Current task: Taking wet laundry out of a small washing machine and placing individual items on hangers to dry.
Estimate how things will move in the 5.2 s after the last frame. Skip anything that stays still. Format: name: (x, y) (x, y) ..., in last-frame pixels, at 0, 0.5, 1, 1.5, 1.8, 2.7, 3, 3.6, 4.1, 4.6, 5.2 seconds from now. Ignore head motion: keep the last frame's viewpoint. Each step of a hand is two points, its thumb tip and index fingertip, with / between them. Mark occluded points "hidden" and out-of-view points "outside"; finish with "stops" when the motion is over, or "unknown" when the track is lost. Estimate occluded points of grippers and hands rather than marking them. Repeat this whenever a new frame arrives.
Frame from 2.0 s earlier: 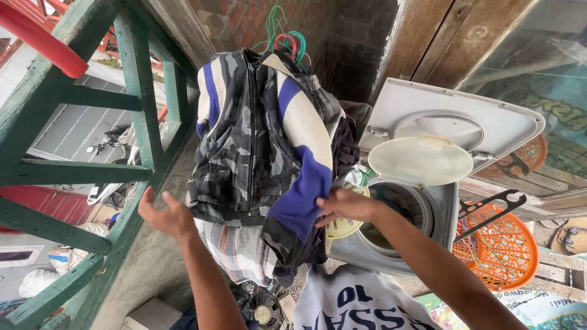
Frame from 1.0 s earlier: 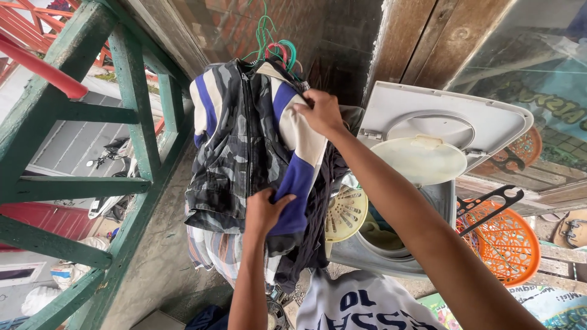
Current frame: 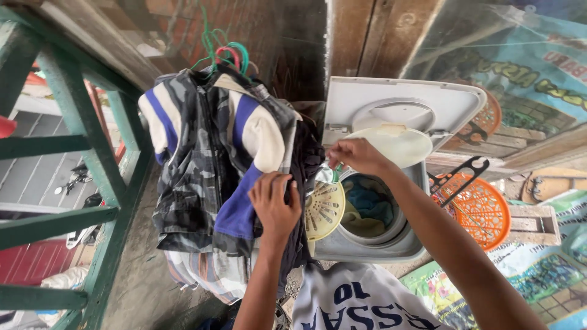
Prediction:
Doraemon cartoon towel: (363, 224) (363, 224) (368, 225) (368, 225) (379, 212) (384, 208) (381, 213) stops
left hand: (294, 182)/(292, 178) (364, 209)/(364, 204) (361, 225)/(357, 215) (360, 214)/(360, 219) (378, 200)/(378, 200) (385, 186)/(383, 184) (387, 194)/(384, 193) (387, 197)/(382, 195) (385, 198)/(381, 195) stops
right hand: (331, 155)/(328, 158) (394, 192)/(388, 190) (403, 200)/(394, 192) (400, 200)/(393, 193) (392, 201)/(391, 192) (451, 228)/(459, 223) (436, 258)/(437, 253) (442, 209)/(443, 190) (448, 207)/(452, 190) (437, 198)/(443, 191) (457, 181)/(451, 183)

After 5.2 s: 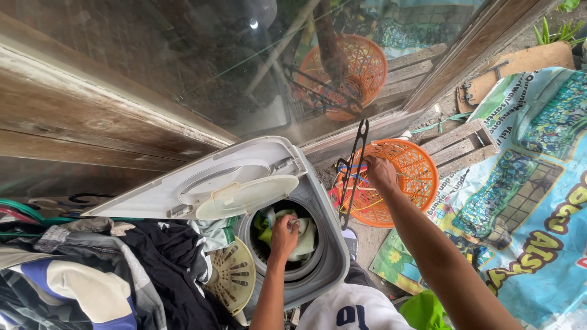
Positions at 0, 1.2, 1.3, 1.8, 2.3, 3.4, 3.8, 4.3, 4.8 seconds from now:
Doraemon cartoon towel: (299, 237) (283, 252) (275, 261) (243, 309) (231, 309) (213, 301) (222, 303) (218, 307) (217, 313)
green wire hanger: (369, 172) (308, 204) (277, 226) (214, 283) (213, 266) (244, 211) (213, 251) (200, 259) (192, 270)
black plastic hanger: (352, 172) (308, 252) stops
left hand: (299, 223)/(296, 220) (267, 238)/(266, 238) (256, 243)/(260, 243) (220, 257)/(223, 249) (187, 258)/(199, 255) (171, 261)/(171, 260) (188, 249)/(175, 260) (168, 254)/(175, 266) (180, 276)/(190, 260)
right hand: (364, 162)/(361, 164) (306, 173)/(304, 183) (275, 195)/(275, 204) (180, 266)/(183, 270) (230, 261)/(225, 256) (290, 197)/(282, 203) (236, 237)/(236, 242) (211, 272)/(201, 256) (206, 273)/(201, 263)

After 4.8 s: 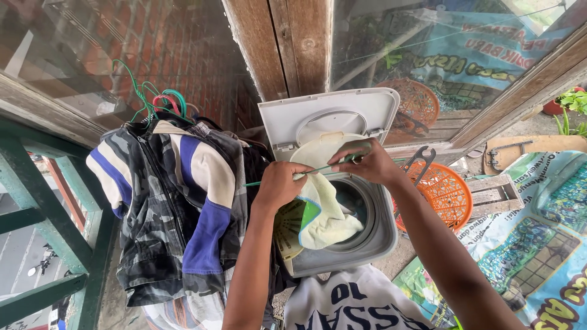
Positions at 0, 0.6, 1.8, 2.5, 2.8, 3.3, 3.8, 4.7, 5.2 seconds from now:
Doraemon cartoon towel: (321, 213) (311, 166) (318, 164) (313, 144) (329, 150) (334, 152) (336, 164) (347, 173) (347, 184)
green wire hanger: (316, 171) (324, 181) (367, 127) (420, 85) (426, 81) (409, 100) (393, 101) (361, 113) (352, 134)
left hand: (302, 175)/(313, 166) (268, 108)/(268, 95) (243, 142)/(240, 136) (280, 176)/(235, 165) (306, 183)/(276, 161) (298, 175)/(259, 145) (298, 146)/(272, 136) (318, 163)/(317, 165) (282, 153)/(278, 140)
right hand: (331, 172)/(331, 163) (332, 178)/(332, 177) (402, 103)/(395, 109) (461, 76)/(442, 79) (460, 69)/(444, 75) (450, 85)/(434, 89) (427, 87)/(410, 96) (380, 103)/(370, 107) (376, 119)/(369, 127)

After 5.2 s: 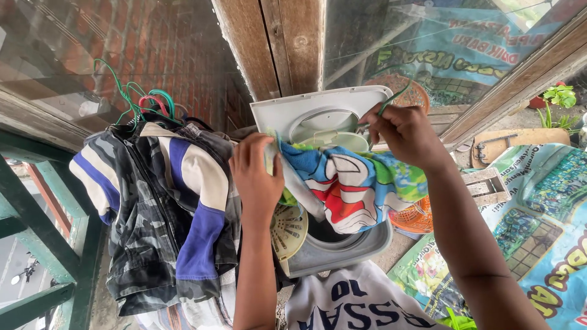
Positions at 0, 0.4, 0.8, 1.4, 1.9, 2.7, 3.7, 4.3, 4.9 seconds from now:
Doraemon cartoon towel: (344, 183) (340, 184) (340, 183) (334, 189) (334, 180) (340, 181) (345, 150) (344, 163) (343, 170)
green wire hanger: (349, 133) (366, 125) (365, 130) (325, 131) (321, 142) (331, 110) (381, 40) (364, 74) (365, 85)
left hand: (277, 153)/(272, 140) (257, 158)/(255, 139) (244, 152)/(248, 138) (264, 153)/(252, 166) (273, 160)/(248, 172) (280, 131)/(261, 142) (308, 160)/(292, 144) (264, 127)/(261, 135) (270, 129)/(263, 120)
right hand: (372, 117)/(365, 125) (388, 107)/(375, 116) (395, 108)/(383, 119) (394, 120)/(389, 115) (414, 120)/(405, 128) (400, 120)/(398, 126) (460, 79)/(446, 84) (439, 96)/(430, 89) (430, 104)/(423, 102)

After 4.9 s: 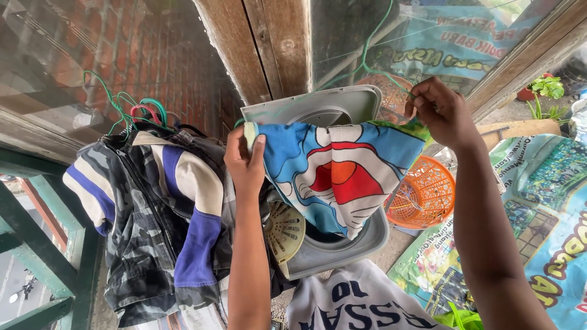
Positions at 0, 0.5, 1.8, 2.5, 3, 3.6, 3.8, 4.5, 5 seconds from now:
Doraemon cartoon towel: (336, 170) (348, 179) (376, 159) (368, 125) (360, 144) (337, 171) (318, 166) (352, 189) (341, 188)
green wire hanger: (353, 84) (364, 103) (474, 60) (457, 60) (445, 60) (374, 145) (368, 162) (357, 136) (329, 131)
left hand: (261, 132)/(254, 123) (284, 139)/(276, 134) (290, 163)/(280, 147) (288, 156)/(300, 153) (272, 147)/(271, 131) (243, 127)/(255, 123) (205, 124)/(215, 121) (323, 167)/(297, 176) (281, 155)/(273, 160)
right hand: (418, 101)/(410, 99) (389, 83)/(379, 92) (522, 15)/(495, 40) outside (470, 25)/(447, 44) (393, 116)/(386, 123) (376, 144)/(369, 152) (373, 113)/(378, 132) (389, 119)/(384, 111)

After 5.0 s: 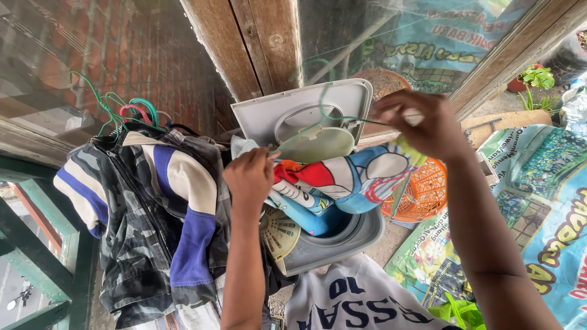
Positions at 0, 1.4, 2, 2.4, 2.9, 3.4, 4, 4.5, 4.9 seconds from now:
Doraemon cartoon towel: (335, 183) (323, 187) (319, 171) (316, 176) (321, 168) (318, 172) (325, 169) (348, 115) (361, 115)
green wire hanger: (321, 126) (281, 145) (262, 142) (265, 126) (293, 139) (282, 127) (302, 96) (383, 15) (538, 23)
left hand: (273, 152)/(266, 157) (282, 132)/(286, 155) (263, 126)/(267, 150) (260, 113)/(271, 125) (290, 136)/(301, 143) (282, 119)/(292, 126) (306, 84)/(302, 87) (308, 170)/(291, 163) (236, 145)/(233, 136)
right hand: (379, 112)/(374, 104) (405, 112)/(398, 112) (422, 75)/(422, 73) (392, 123)/(388, 106) (409, 94)/(394, 78) (428, 105)/(409, 74) (383, 109)/(377, 113) (486, 53)/(474, 65) (537, 44)/(519, 50)

